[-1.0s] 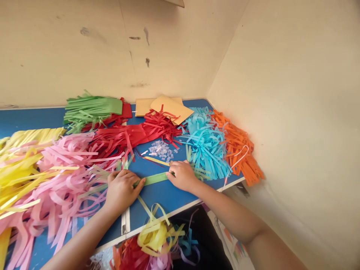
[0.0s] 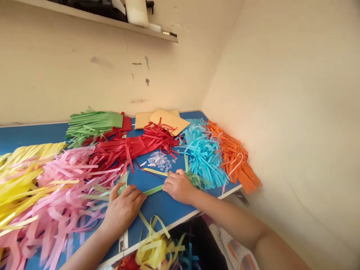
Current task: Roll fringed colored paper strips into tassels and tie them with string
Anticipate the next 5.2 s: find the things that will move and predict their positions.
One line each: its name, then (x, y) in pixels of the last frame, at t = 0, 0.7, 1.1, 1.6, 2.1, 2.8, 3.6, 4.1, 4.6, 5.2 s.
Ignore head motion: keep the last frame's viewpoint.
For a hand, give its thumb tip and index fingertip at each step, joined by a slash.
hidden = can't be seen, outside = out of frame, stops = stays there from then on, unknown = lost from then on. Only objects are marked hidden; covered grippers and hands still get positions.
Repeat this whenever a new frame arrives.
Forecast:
green fringed paper strip: (154, 191) (156, 188) (157, 187) (157, 191) (159, 193) (163, 190) (166, 248) (164, 257) (137, 252) (147, 248)
left hand: (143, 195)/(145, 196) (144, 192)/(140, 195) (150, 194)/(152, 194) (141, 199)/(148, 196) (144, 197)/(143, 200) (157, 193)/(160, 193) (159, 238)/(168, 237) (162, 245)/(167, 242) (121, 239)/(122, 240) (129, 222)/(131, 222)
right hand: (162, 187)/(164, 189) (170, 182)/(173, 183) (166, 184)/(167, 187) (166, 185)/(167, 188) (172, 186)/(174, 186) (167, 186)/(169, 190) (168, 239)/(169, 237) (160, 249)/(164, 244) (154, 170)/(155, 172) (219, 217)/(220, 225)

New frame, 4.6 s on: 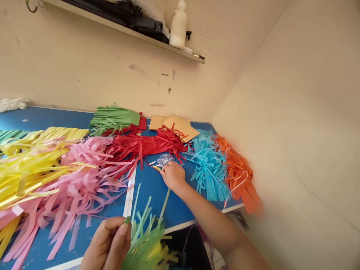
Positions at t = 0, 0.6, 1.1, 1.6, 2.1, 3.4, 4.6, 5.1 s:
green fringed paper strip: (143, 241) (152, 240) (155, 237) (159, 234) (165, 240) (170, 241) hidden hidden
left hand: (133, 225)/(130, 228) (140, 211)/(139, 214) unknown
right hand: (162, 170)/(162, 172) (220, 228)/(220, 236) (172, 176)/(171, 177) (167, 191)/(166, 193) (173, 210)/(171, 212) (176, 216)/(175, 221) (217, 190)/(212, 190) (245, 172)/(240, 170)

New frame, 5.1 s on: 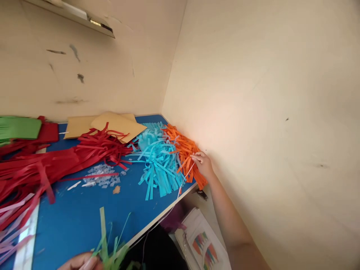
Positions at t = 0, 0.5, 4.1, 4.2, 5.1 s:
white string: (186, 176) (175, 196) (168, 168) stops
right hand: (192, 159)/(188, 157) (174, 179)/(171, 182) (208, 151)/(203, 153) (207, 156)/(203, 157) (189, 170)/(187, 169)

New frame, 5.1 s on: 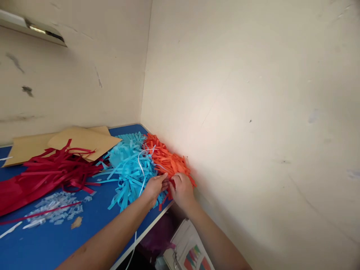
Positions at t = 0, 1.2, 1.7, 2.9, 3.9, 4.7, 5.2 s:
orange fringed paper strip: (172, 171) (171, 173) (171, 173) (172, 174) (170, 176) (198, 121) (65, 158)
left hand: (168, 171)/(170, 174) (169, 177)/(168, 179) (171, 177)/(170, 179) (169, 180)/(170, 184) (164, 181)/(164, 184) (168, 190)/(166, 181) (36, 194)/(4, 165)
right hand: (170, 181)/(167, 180) (175, 180)/(174, 182) (171, 186)/(176, 186) (172, 179)/(173, 183) (179, 174)/(178, 177) (214, 106)/(211, 103) (30, 189)/(47, 192)

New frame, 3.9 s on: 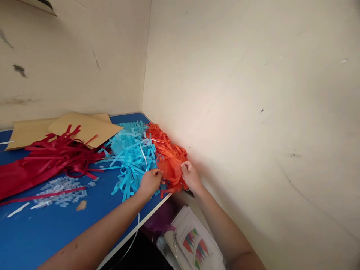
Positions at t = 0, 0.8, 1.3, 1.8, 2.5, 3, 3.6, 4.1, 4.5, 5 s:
orange fringed paper strip: (172, 167) (203, 110) (61, 144) outside (49, 261) (41, 264) (43, 262) (35, 263) (42, 256) (39, 254)
left hand: (165, 171)/(165, 174) (170, 180)/(168, 171) (34, 180)/outside unknown
right hand: (180, 165)/(180, 168) (222, 94)/(219, 90) (25, 174)/(45, 178) outside (109, 240)/(92, 217) (70, 238)/(84, 240) (71, 237)/(85, 235) (58, 258)/(52, 255) (79, 234)/(73, 237) (65, 232)/(77, 230)

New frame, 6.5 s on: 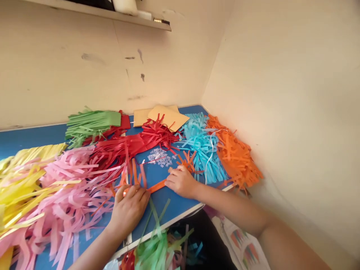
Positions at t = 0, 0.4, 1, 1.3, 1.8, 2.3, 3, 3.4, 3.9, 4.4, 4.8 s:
orange fringed paper strip: (157, 186) (160, 186) (160, 181) (159, 183) (162, 185) (164, 183) (166, 207) (157, 235) (153, 234) (147, 233) (159, 234)
left hand: (146, 194)/(149, 195) (148, 191)/(145, 194) (156, 188)/(156, 188) (154, 187)/(157, 187) (147, 193)/(150, 192) (151, 188)/(156, 185) (144, 215)/(158, 205) (154, 224)/(157, 219) (150, 230)/(151, 226) (139, 213)/(141, 214) (155, 213)/(159, 214)
right hand: (164, 182)/(165, 185) (171, 179)/(175, 179) (167, 179)/(169, 182) (161, 183)/(163, 184) (175, 180)/(176, 180) (172, 177)/(171, 179) (153, 213)/(161, 220) (158, 223)/(159, 229) (150, 216)/(155, 212) (156, 183)/(155, 184) (162, 208)/(162, 211)

